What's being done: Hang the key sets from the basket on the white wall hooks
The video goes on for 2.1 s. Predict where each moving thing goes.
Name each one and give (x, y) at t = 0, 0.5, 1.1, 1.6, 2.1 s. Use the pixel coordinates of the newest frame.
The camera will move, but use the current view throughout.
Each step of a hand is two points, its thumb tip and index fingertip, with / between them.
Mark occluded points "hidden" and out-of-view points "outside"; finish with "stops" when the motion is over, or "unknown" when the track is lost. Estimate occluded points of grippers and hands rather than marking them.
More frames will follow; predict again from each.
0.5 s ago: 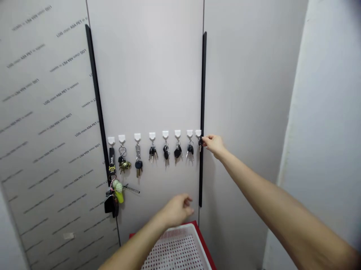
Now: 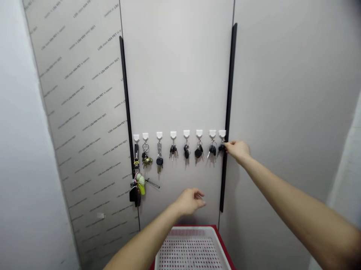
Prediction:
left hand: (205, 204)/(205, 198) (159, 213)/(157, 204) (172, 178)/(156, 153) (168, 182)/(155, 161) (144, 163)/(139, 153)
right hand: (224, 145)/(225, 148) (204, 198)/(197, 191) (177, 183)/(188, 155) (178, 186)/(185, 160) (171, 164)/(170, 157)

